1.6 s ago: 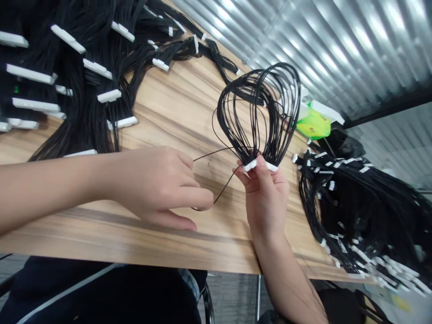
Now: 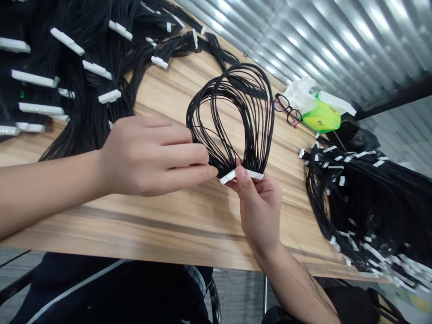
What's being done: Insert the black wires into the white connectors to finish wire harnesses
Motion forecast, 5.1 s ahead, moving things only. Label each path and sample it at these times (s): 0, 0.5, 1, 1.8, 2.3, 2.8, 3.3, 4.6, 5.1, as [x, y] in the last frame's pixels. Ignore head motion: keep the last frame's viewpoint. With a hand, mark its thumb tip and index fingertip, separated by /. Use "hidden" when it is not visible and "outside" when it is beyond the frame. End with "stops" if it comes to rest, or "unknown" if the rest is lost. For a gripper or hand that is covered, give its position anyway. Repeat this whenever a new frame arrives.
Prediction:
looped black wire harness with white connectors: [231, 124] [229, 128] [237, 113] [208, 137] [192, 170] [189, 183] [182, 188] [236, 127] [232, 127]
left hand: [196, 156]/[207, 166] [203, 164]/[203, 168] [204, 211]/[181, 190] [195, 127]/[183, 121] [190, 142]/[193, 143] [196, 166]/[200, 158] [198, 168]/[190, 174] [206, 199]/[218, 201] [205, 144]/[210, 134]
right hand: [236, 166]/[232, 164] [233, 164]/[229, 161] [245, 155]/[240, 152] [220, 166]/[216, 160] [212, 184]/[208, 180] [213, 190]/[207, 187] [206, 191]/[200, 190] [248, 152]/[245, 154] [243, 157]/[241, 153]

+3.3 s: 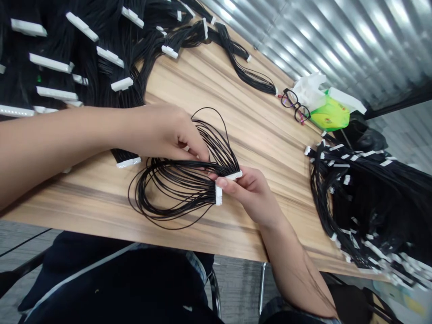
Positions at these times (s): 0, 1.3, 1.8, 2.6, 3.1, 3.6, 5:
looped black wire harness with white connectors: [190, 176] [245, 118] [241, 117] [238, 117] [233, 121] [239, 117] [247, 119]
left hand: [206, 157]/[197, 164] [214, 187]/[225, 190] [213, 134]/[218, 124] [222, 145]/[211, 146] [219, 154]/[212, 153] unknown
right hand: [214, 179]/[208, 178] [255, 144]/[252, 146] [251, 148]/[248, 145] [243, 154]/[240, 146] [240, 157]/[236, 150] [243, 156]/[237, 149] [252, 148]/[247, 144]

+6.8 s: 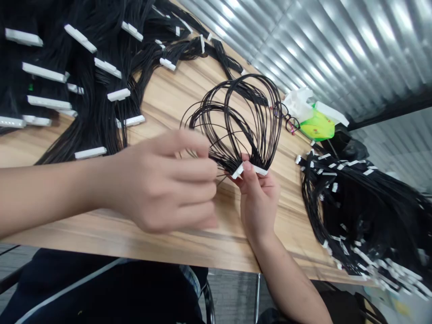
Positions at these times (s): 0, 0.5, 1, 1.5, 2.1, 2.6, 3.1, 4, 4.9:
looped black wire harness with white connectors: [236, 128] [222, 135] [203, 160] [189, 188] [182, 192] [210, 153] [240, 126] [228, 133] [223, 134]
left hand: [214, 221]/[188, 201] [210, 139]/[201, 139] unknown
right hand: [245, 161]/[240, 157] [228, 166]/[224, 161] [218, 179]/[213, 174] [213, 191]/[204, 190] [207, 190]/[198, 189] [225, 170]/[222, 164] [246, 162]/[242, 155] [237, 161]/[233, 155] [229, 169]/[226, 161]

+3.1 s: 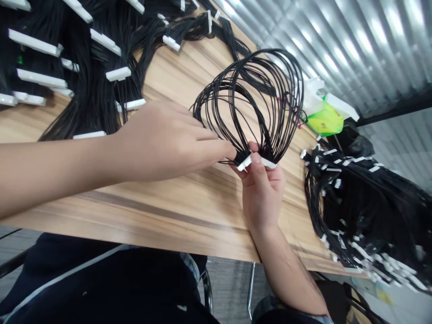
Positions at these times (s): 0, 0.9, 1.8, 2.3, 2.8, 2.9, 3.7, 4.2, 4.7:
looped black wire harness with white connectors: [248, 112] [235, 120] [229, 122] [208, 148] [179, 185] [179, 186] [182, 179] [249, 114] [247, 116]
left hand: [222, 144]/[217, 154] [226, 165]/[204, 161] [217, 133]/[209, 130] [217, 126]/[208, 133] [223, 151]/[204, 163] [218, 173]/[205, 180] [231, 173]/[200, 163] [221, 124]/[215, 128] [217, 142]/[218, 155]
right hand: [252, 152]/[248, 145] [242, 151]/[239, 145] [234, 158]/[230, 151] [219, 166]/[214, 161] [206, 191]/[194, 188] [205, 193]/[194, 190] [208, 183]/[201, 175] [249, 154]/[252, 145] [248, 154]/[245, 148]

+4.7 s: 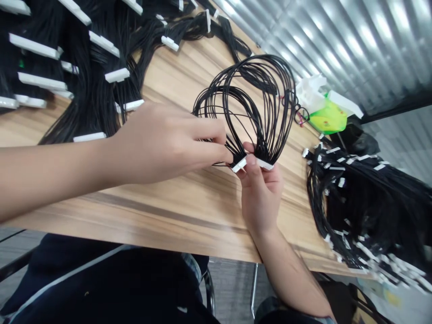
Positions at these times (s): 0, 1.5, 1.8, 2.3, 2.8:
looped black wire harness with white connectors: [246, 115] [246, 117] [237, 116] [213, 133] [217, 128]
left hand: [216, 142]/[217, 154] [213, 201]/[191, 194] [212, 130]/[219, 122] [217, 115]/[208, 117] [208, 105]/[202, 108]
right hand: [248, 154]/[245, 147] [254, 146]/[249, 139] [243, 151]/[240, 142] [227, 157]/[222, 152] [231, 155]/[226, 152]

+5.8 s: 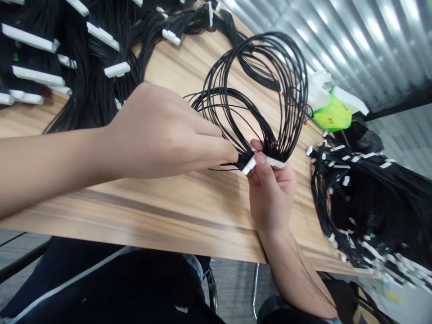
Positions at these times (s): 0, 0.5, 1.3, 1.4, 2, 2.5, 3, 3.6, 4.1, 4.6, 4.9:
looped black wire harness with white connectors: [251, 106] [238, 114] [246, 116] [244, 113] [233, 123] [239, 125] [236, 122] [246, 113] [247, 110] [215, 143] [188, 179]
left hand: [217, 135]/[217, 147] [223, 145]/[211, 154] [227, 197]/[201, 180] [228, 201]/[194, 191] [218, 148]/[230, 143] [214, 138]/[223, 150] [222, 155]/[215, 157] [234, 195]/[209, 187] [236, 164]/[213, 159] [228, 121]/[215, 122] [223, 137]/[222, 149]
right hand: [255, 152]/[251, 144] [241, 155]/[235, 146] [259, 142]/[255, 140] [259, 142]/[256, 139] [244, 151]/[239, 143] [247, 152]/[241, 145] [239, 155]/[235, 146] [257, 146]/[249, 144] [250, 150]/[247, 144] [227, 161]/[222, 153] [216, 176]/[207, 171]

